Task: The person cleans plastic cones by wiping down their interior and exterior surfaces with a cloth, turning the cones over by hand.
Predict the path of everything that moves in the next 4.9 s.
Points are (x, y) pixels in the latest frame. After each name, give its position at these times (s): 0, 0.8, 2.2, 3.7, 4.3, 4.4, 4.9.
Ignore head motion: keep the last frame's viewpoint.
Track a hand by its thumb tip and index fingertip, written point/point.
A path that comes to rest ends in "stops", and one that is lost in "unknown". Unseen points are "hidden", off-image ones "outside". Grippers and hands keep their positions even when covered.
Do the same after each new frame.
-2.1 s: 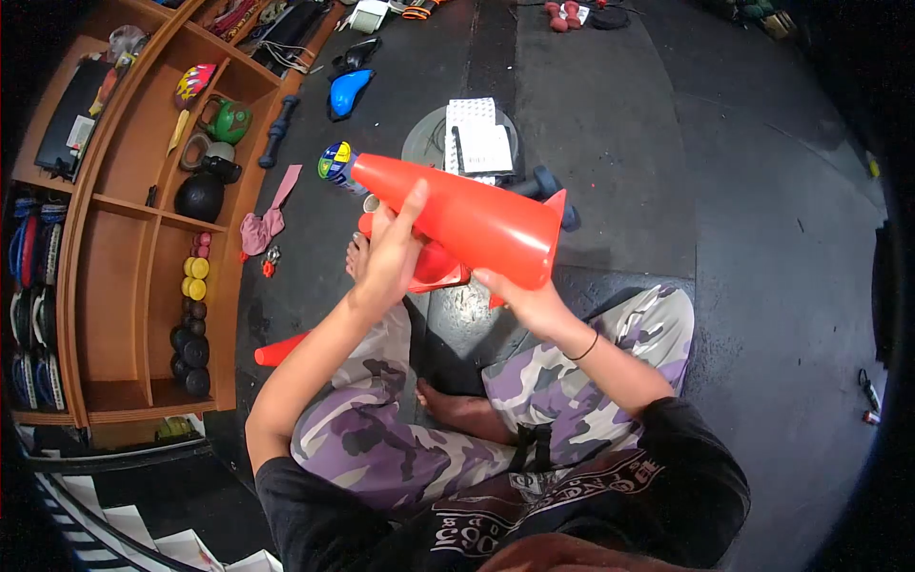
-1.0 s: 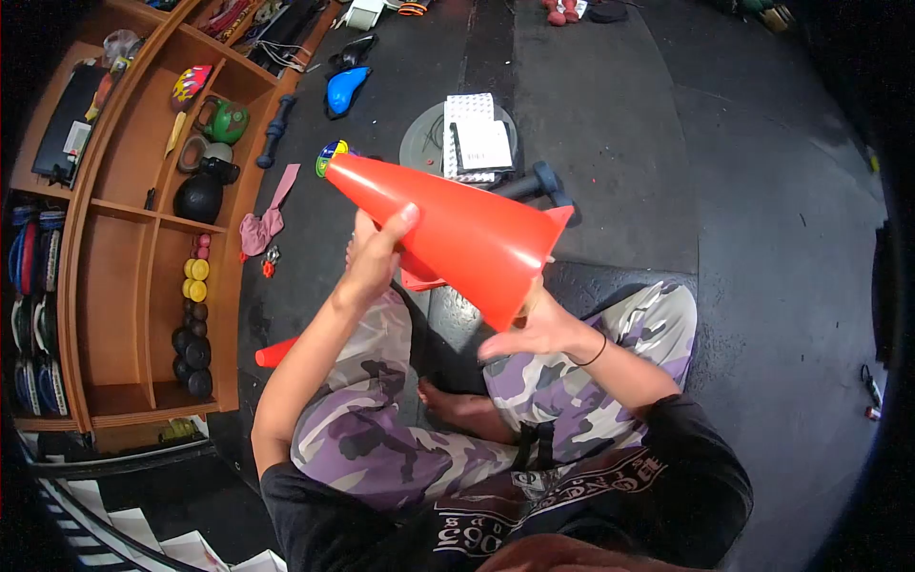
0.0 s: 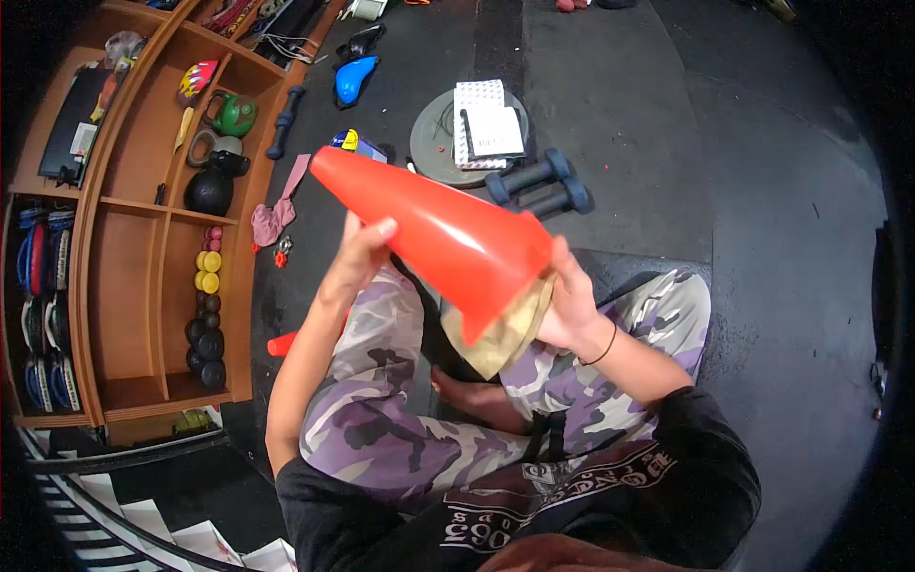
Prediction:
orange plastic cone: (443, 236) (446, 222) (206, 268) (302, 353) (318, 347) stops
orange plastic cone: (417, 258) (417, 258) (417, 258) (417, 258) (381, 293) (399, 279) (385, 267)
beige cloth: (503, 332) (517, 310) (499, 275) (514, 262) (548, 228) (553, 233) (558, 226)
left hand: (385, 218)/(395, 186) (372, 198)/(399, 176) (181, 268)/(200, 240) (308, 335)/(292, 344) (405, 231)/(377, 197) (415, 222)/(394, 200) (365, 193)/(351, 198)
right hand: (558, 238)/(487, 235) (557, 308)/(496, 244) (541, 202)/(504, 206) (529, 206)/(501, 215) (569, 184)/(550, 186) (573, 185)/(558, 187) (576, 182)/(563, 183)

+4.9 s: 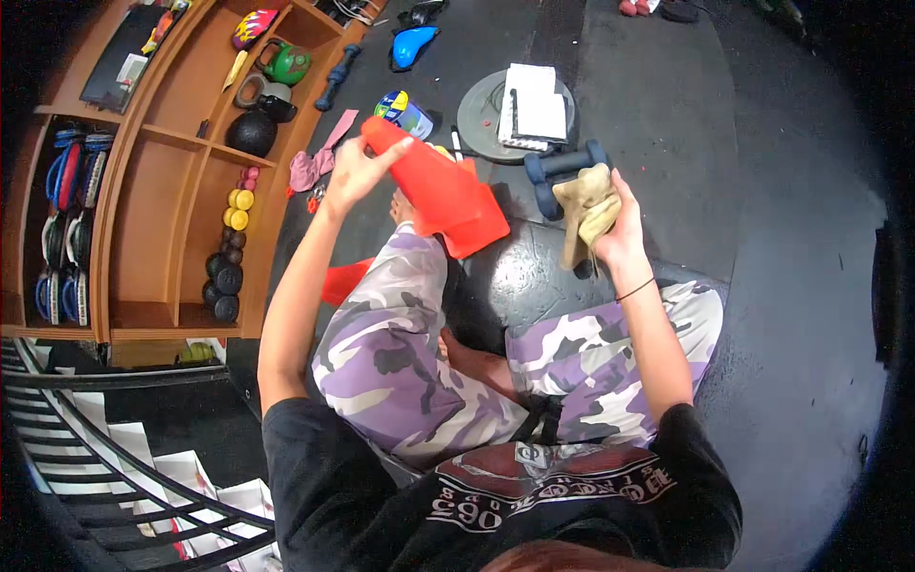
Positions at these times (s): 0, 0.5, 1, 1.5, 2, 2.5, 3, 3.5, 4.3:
orange plastic cone: (429, 179) (408, 163) (413, 190) (413, 193) (385, 169) (475, 166) (539, 225) (511, 200) (518, 161)
beige cloth: (588, 212) (578, 213) (581, 210) (569, 215) (538, 231) (574, 209) hidden hidden hidden
left hand: (411, 146)/(396, 150) (366, 132)/(353, 135) (383, 166)/(371, 171) (377, 154)/(367, 159) (316, 143)/(325, 154) (367, 103)/(411, 105) (524, 150)/(528, 154) (467, 112)/(472, 119) (412, 113)/(442, 125)
right hand: (611, 173)/(599, 172) (599, 175)/(590, 176) (604, 174)/(588, 173) (578, 183)/(577, 182) (536, 205)/(531, 207) (550, 215)/(547, 180) (547, 268)/(536, 230) (550, 240)/(523, 210) (537, 191)/(539, 166)

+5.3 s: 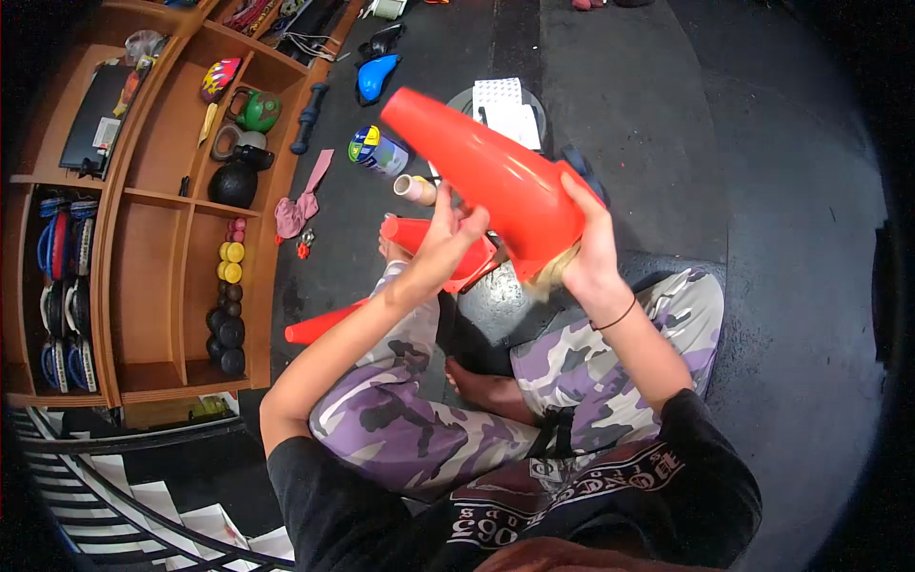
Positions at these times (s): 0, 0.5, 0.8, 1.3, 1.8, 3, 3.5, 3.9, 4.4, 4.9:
orange plastic cone: (493, 179) (538, 137) (472, 175) (376, 207) (404, 262) hidden hidden hidden hidden hidden
beige cloth: (552, 272) (549, 245) (513, 297) (468, 354) (579, 140) (428, 292) (467, 270) (460, 298) (488, 287) (504, 221)
left hand: (470, 184)/(482, 178) (471, 219)/(480, 213) (484, 264)/(490, 231) (411, 291)/(419, 248) (424, 287)/(438, 251) unknown
right hand: (574, 175)/(544, 172) (578, 185)/(546, 173) (523, 214)/(486, 214) (480, 268)/(429, 298) (542, 240)/(533, 209) (447, 365)/(425, 334) (467, 298)/(447, 273) (443, 337)/(444, 307) (462, 307)/(461, 284) (527, 197)/(495, 207)

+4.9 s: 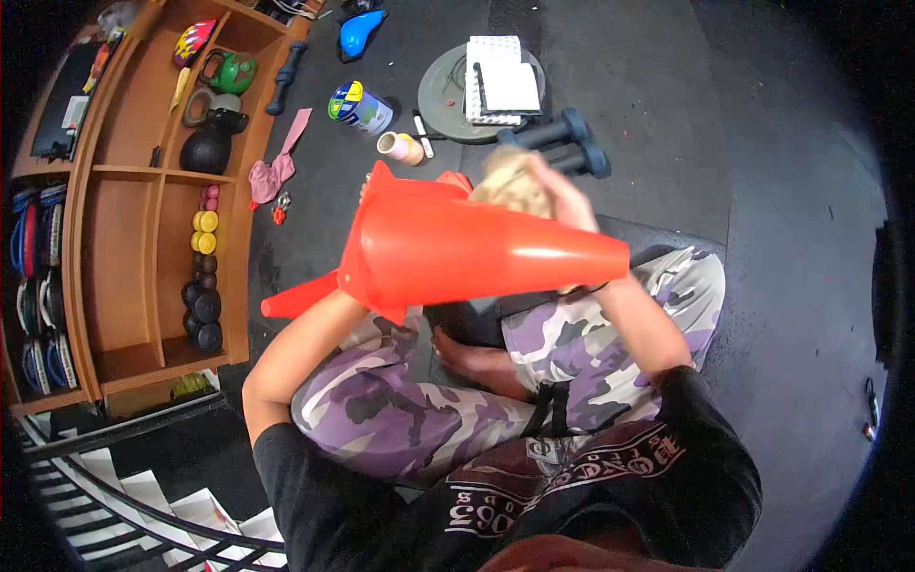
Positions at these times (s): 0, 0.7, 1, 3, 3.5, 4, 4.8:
orange plastic cone: hidden hidden hidden (464, 217) (483, 208) hidden hidden
beige cloth: (510, 183) (550, 212) (486, 214) (550, 163) (465, 273) (621, 143) (578, 164)
right hand: (537, 158)/(500, 167) (565, 189)/(526, 190) (512, 224)/(501, 230) (535, 156)/(533, 155) (449, 300)/(465, 269) (622, 124)/(606, 123) (549, 167)/(562, 153)

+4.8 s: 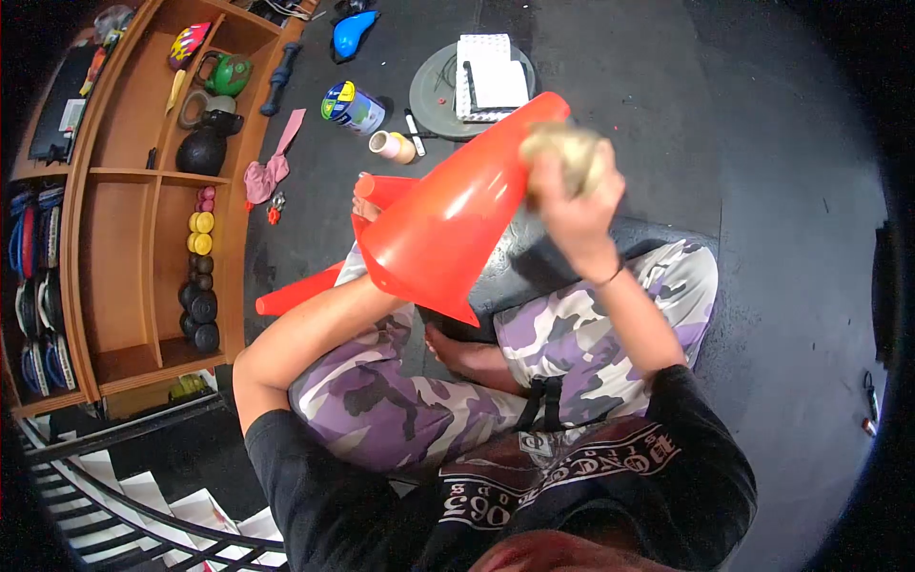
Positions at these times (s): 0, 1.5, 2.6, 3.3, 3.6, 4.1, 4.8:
beige cloth: (562, 157) (535, 177) (571, 143) (609, 132) (590, 134) (572, 167) (472, 216)
right hand: (533, 161)/(546, 147) (503, 190)/(509, 180) (545, 138)/(546, 135) (622, 102)/(596, 114) (586, 120)/(569, 137) (588, 159)/(557, 169) (461, 224)/(467, 228)

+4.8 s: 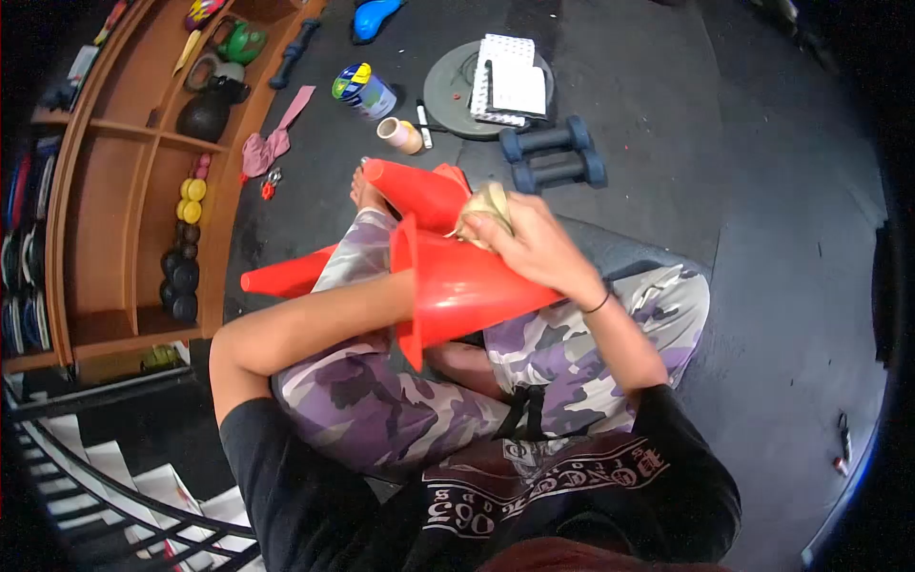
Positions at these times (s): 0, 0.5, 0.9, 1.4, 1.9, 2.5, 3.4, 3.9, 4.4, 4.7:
orange plastic cone: hidden hidden hidden (569, 164) (517, 235) (446, 112) (476, 193) (506, 213) (490, 207) (503, 201)
beige cloth: (485, 214) (468, 219) (499, 224) hidden hidden (575, 180) (490, 290) hidden hidden hidden
right hand: (474, 221)/(477, 225) (457, 273)/(473, 246) (525, 164)/(484, 166) (649, 136)/(594, 116) (565, 150)/(519, 150) (620, 149)/(596, 130) (491, 243)/(487, 205) (529, 229)/(514, 206) (521, 186)/(492, 176) (533, 200)/(506, 192)

